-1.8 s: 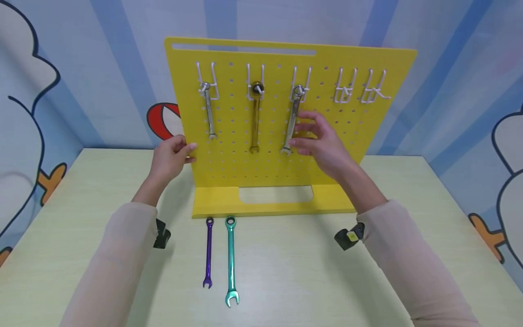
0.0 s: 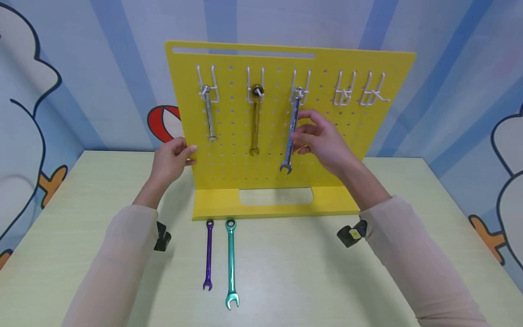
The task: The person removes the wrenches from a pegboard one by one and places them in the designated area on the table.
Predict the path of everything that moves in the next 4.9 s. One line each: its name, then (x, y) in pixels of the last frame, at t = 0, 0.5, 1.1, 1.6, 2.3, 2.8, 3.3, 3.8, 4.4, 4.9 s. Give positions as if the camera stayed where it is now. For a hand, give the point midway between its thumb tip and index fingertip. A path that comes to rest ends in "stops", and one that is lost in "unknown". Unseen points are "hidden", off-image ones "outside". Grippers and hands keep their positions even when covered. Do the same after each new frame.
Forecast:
large silver wrench: (292, 130) (292, 131) (295, 134) (295, 136) (295, 141) (288, 156) (279, 177) (272, 196) (261, 222) (257, 239)
right hand: (290, 130) (290, 131) (293, 132) (292, 135) (291, 139) (285, 153) (278, 172) (271, 188) (262, 210) (257, 225)

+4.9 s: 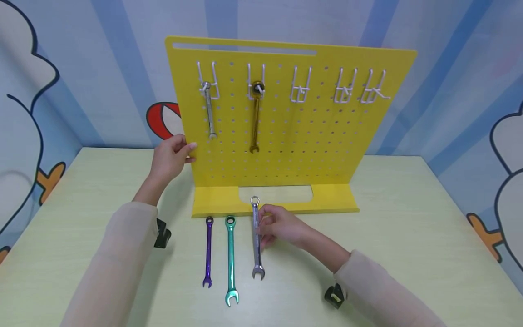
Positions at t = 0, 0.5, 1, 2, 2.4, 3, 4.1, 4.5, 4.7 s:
large silver wrench: (257, 237) (256, 248) (256, 254) stops
right hand: (256, 223) (256, 233) (254, 238) (255, 236) (256, 233) (258, 224) (260, 193) (262, 181) (262, 177)

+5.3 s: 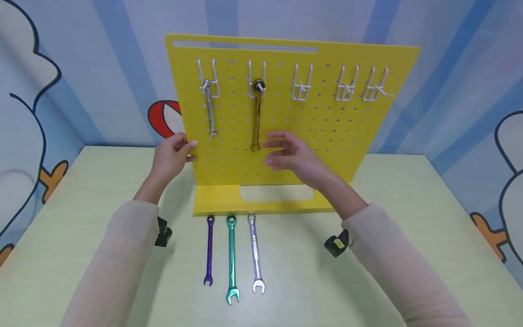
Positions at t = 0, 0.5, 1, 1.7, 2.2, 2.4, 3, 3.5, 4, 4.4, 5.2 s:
gold wrench: (257, 115) (257, 115) (257, 115) (255, 118) (257, 122) (259, 123) (262, 126) (263, 127) (264, 132) stops
right hand: (266, 150) (265, 134) (261, 127) (259, 127) (258, 125) (259, 124) (261, 123) (262, 126) (263, 130) stops

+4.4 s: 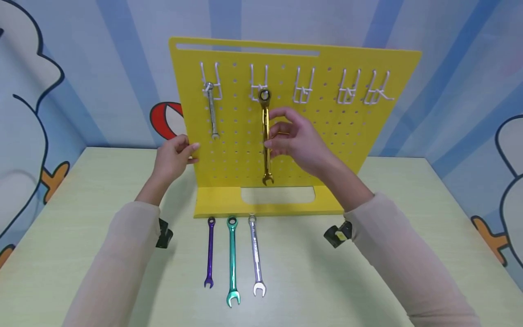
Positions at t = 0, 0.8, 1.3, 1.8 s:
gold wrench: (266, 137) (268, 137) (268, 144) (270, 152)
right hand: (266, 134) (267, 134) (267, 140) (269, 147)

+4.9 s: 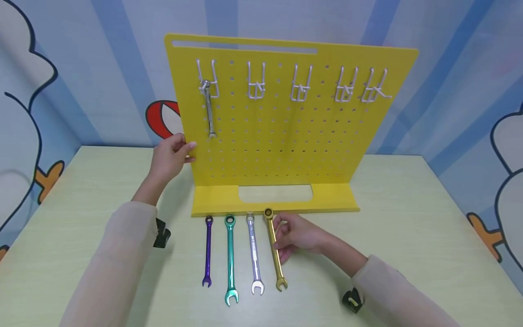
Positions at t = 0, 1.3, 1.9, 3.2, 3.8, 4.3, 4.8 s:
right hand: (271, 233) (274, 235) (276, 225) (274, 204) (268, 198) (261, 190) (255, 182)

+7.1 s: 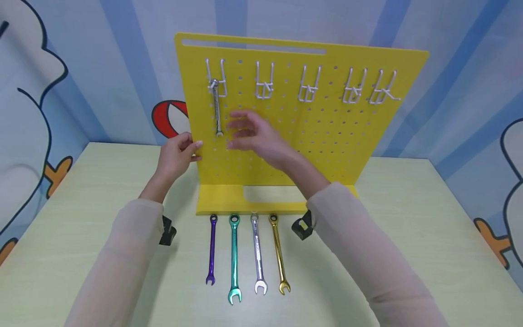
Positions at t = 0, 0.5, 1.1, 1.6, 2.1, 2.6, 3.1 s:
small silver wrench: (217, 108) (217, 108) (215, 112) (216, 117) (215, 124) stops
right hand: (230, 132) (224, 122) (220, 121) (221, 120) (220, 125) stops

